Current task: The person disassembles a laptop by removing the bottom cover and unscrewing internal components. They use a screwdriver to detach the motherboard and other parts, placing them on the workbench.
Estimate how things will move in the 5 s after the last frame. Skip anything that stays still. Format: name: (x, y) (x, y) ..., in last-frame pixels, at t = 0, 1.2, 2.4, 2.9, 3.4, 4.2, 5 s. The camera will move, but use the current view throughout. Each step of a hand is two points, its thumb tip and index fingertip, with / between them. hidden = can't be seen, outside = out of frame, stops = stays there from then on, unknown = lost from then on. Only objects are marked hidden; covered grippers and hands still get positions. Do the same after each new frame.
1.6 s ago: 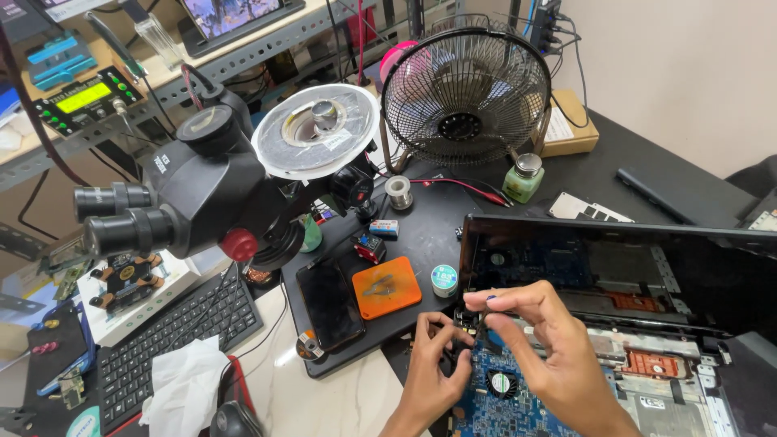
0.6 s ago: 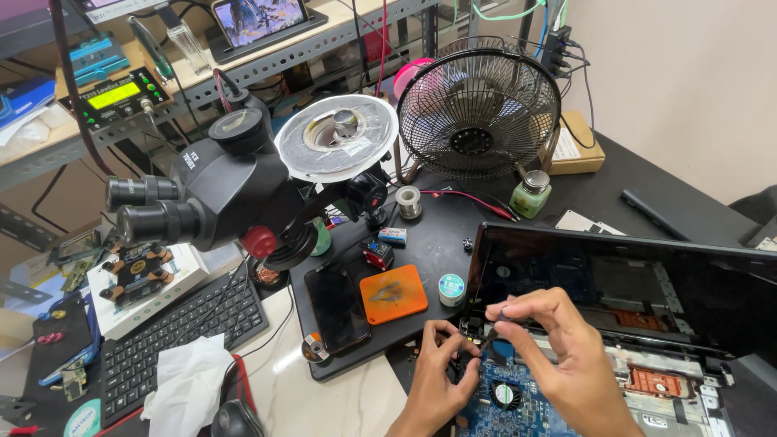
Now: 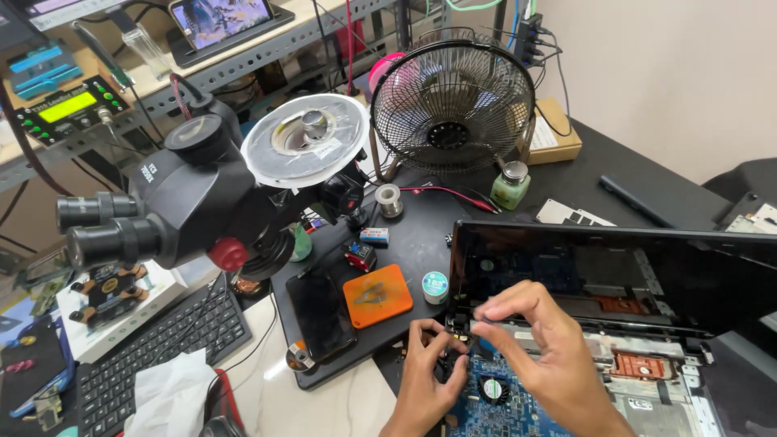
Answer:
blue-capped precision screwdriver: (474, 330) (474, 324) (646, 302) (625, 308) (649, 312) stops
small magnet with screws: (448, 239) (448, 239) hidden hidden hidden (396, 268) (398, 272)
left hand: (466, 360)/(461, 348) (464, 354)/(459, 343) (450, 233)/(451, 229) (450, 237)/(455, 230) (457, 243)/(457, 232) (396, 278)/(398, 265) (395, 277)/(401, 266)
right hand: (483, 333)/(494, 313) (488, 321)/(500, 300) (690, 299)/(700, 282) (676, 306)/(705, 274) (693, 310)/(718, 278) (684, 305)/(681, 281) (692, 315)/(720, 278)

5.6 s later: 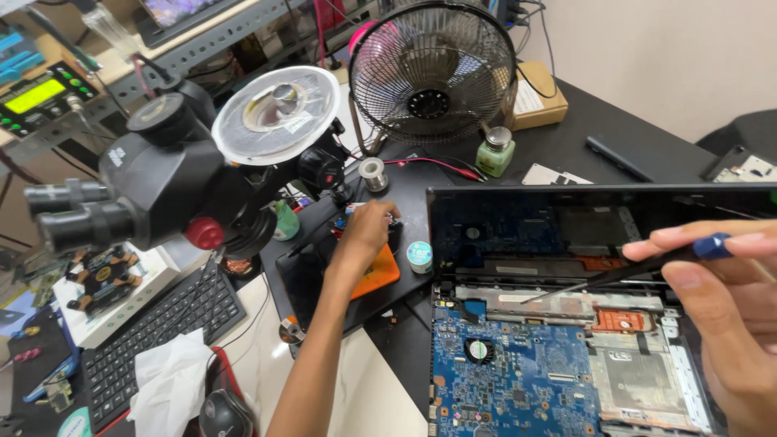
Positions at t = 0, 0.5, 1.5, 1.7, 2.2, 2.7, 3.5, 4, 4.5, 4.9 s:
blue-capped precision screwdriver: (631, 271) (677, 282) (717, 317) (718, 316) (776, 373) stops
left hand: (388, 218)/(395, 214) (373, 200)/(375, 187) (554, 368)/(597, 369) (579, 379)/(595, 370) (580, 382)/(592, 360) (585, 386)/(590, 359) (586, 428)/(593, 413) (592, 436)/(595, 418) outside/(598, 432) outside
right hand: (683, 269)/(711, 227) (711, 283)/(756, 254) (725, 300)/(738, 266) (725, 300)/(739, 264) (722, 319)/(736, 294) outside outside outside/(752, 422) outside outside

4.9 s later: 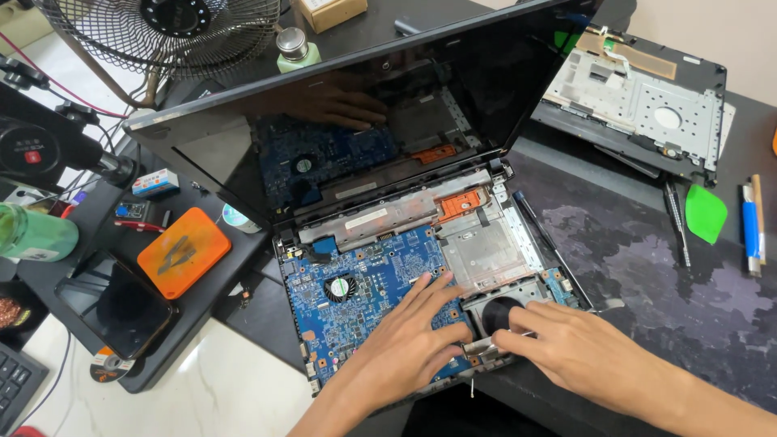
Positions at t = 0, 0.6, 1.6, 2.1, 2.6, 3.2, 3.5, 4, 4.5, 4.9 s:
metal spudger: (546, 325) (600, 253) (604, 260) (607, 263) (607, 263) (607, 263) (607, 263) (607, 263) (627, 278) (566, 325)
metal tweezers: (677, 222) (677, 222) (553, 233) (461, 284) (460, 287) (461, 294) (487, 280) (609, 223) (611, 233) (611, 233)
left hand: (461, 354)/(465, 342) (468, 341)/(479, 313) (455, 327)/(462, 309) (436, 382)/(448, 354) (439, 385)/(454, 359) (440, 384)/(467, 357) (439, 381)/(471, 347) (509, 349)/(519, 324) (528, 334)/(537, 313) (559, 316)/(561, 301)
right hand: (528, 356)/(505, 339) (595, 264)/(600, 250) (588, 209)/(571, 213) (461, 284)/(449, 265) (457, 287)/(447, 270) (452, 293)/(450, 281) (486, 272)/(474, 257) (611, 237)/(619, 209) (611, 296)/(610, 267) (560, 331)/(555, 328)

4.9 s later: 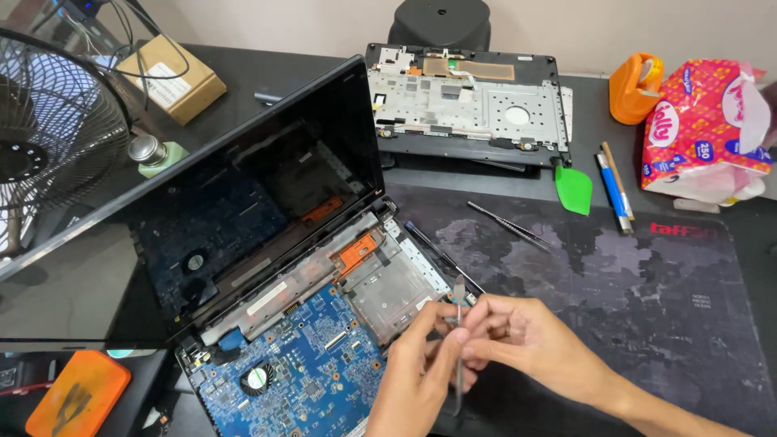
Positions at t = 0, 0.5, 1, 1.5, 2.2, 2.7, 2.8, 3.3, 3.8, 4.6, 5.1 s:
metal spudger: (459, 346) (472, 327) (471, 323) (466, 324) (439, 244) (453, 230) (452, 236) stops
metal tweezers: (509, 226) (509, 226) (509, 226) (509, 226) (524, 232) (597, 272) (549, 311) (528, 348) (538, 377) (524, 374) (527, 324)
left hand: (462, 332)/(464, 315) (447, 376)/(457, 343) (465, 359)/(457, 346) (442, 379)/(453, 337) (411, 278)/(429, 245) (440, 252)/(453, 224) (441, 258)/(456, 223) (450, 326)/(467, 294) (456, 346)/(475, 315) (467, 341)/(475, 319) (457, 322)/(461, 295)
right hand: (469, 346)/(467, 343) (491, 295)/(486, 285) (483, 300)/(479, 290) (485, 299)/(481, 289) (538, 247)/(542, 234) (600, 277)/(590, 261) (573, 304)/(558, 292) (536, 343)/(516, 352) (525, 357)/(514, 363) (507, 355)/(506, 363) (529, 337)/(534, 334)

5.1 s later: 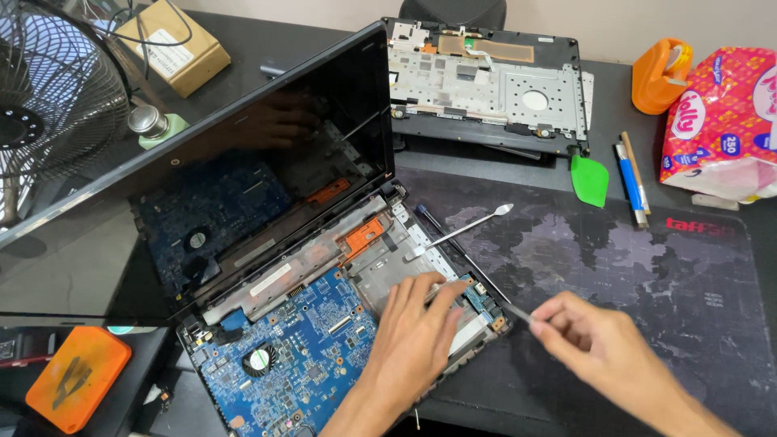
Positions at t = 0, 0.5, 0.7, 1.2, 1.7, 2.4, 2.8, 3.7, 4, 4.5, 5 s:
metal spudger: (458, 232) (458, 232) (454, 236) (553, 239) (533, 330) (524, 196) (493, 192) stops
metal tweezers: (528, 318) hidden hidden hidden (558, 272) stops
small blue daughterboard: (481, 301) (482, 301) (482, 300) (482, 299) (479, 293) (481, 306) (475, 266) (478, 205) stops
blue laptop motherboard: (305, 359) (305, 359) (305, 359) (305, 359) (305, 359) (305, 359) (305, 359) (305, 359) (305, 359) (312, 388) (306, 391)
left hand: (458, 315)/(463, 287) (452, 295)/(453, 282) (453, 296)/(453, 281) (453, 296)/(455, 284) (459, 292)/(457, 287) (473, 282)/(462, 292) (455, 252)/(452, 259) (181, 354)/(194, 339) (156, 380)/(168, 366) (165, 381)/(164, 364) (167, 372)/(158, 370)
right hand: (531, 331)/(536, 328) (506, 245)/(504, 218) (487, 244)/(462, 218) (521, 270)/(521, 256) (497, 321)/(506, 311) (535, 217)/(532, 199) (514, 229)/(516, 206) (505, 205)/(515, 187) (462, 215)/(469, 193) (348, 303)/(358, 290) (351, 308)/(360, 297)

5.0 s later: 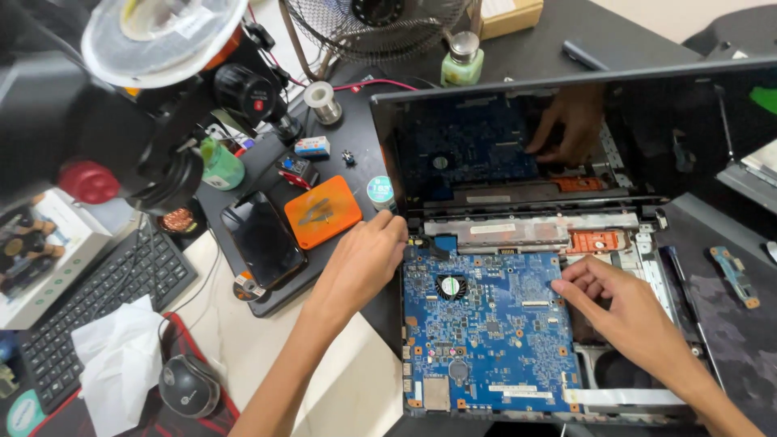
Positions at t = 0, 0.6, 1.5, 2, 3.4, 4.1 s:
blue laptop motherboard: (488, 328) (485, 310) (486, 318) (483, 318) (496, 328) (464, 339)
left hand: (400, 243)/(397, 237) (397, 255)/(405, 244) (392, 256)/(402, 248) (396, 250)/(404, 237) (377, 263)/(384, 246) (385, 310)/(404, 311)
right hand: (556, 288)/(563, 285) (560, 291)/(569, 287) (560, 293)/(568, 287) (555, 294)/(562, 288) (557, 278)/(551, 265) (585, 279)/(576, 259)

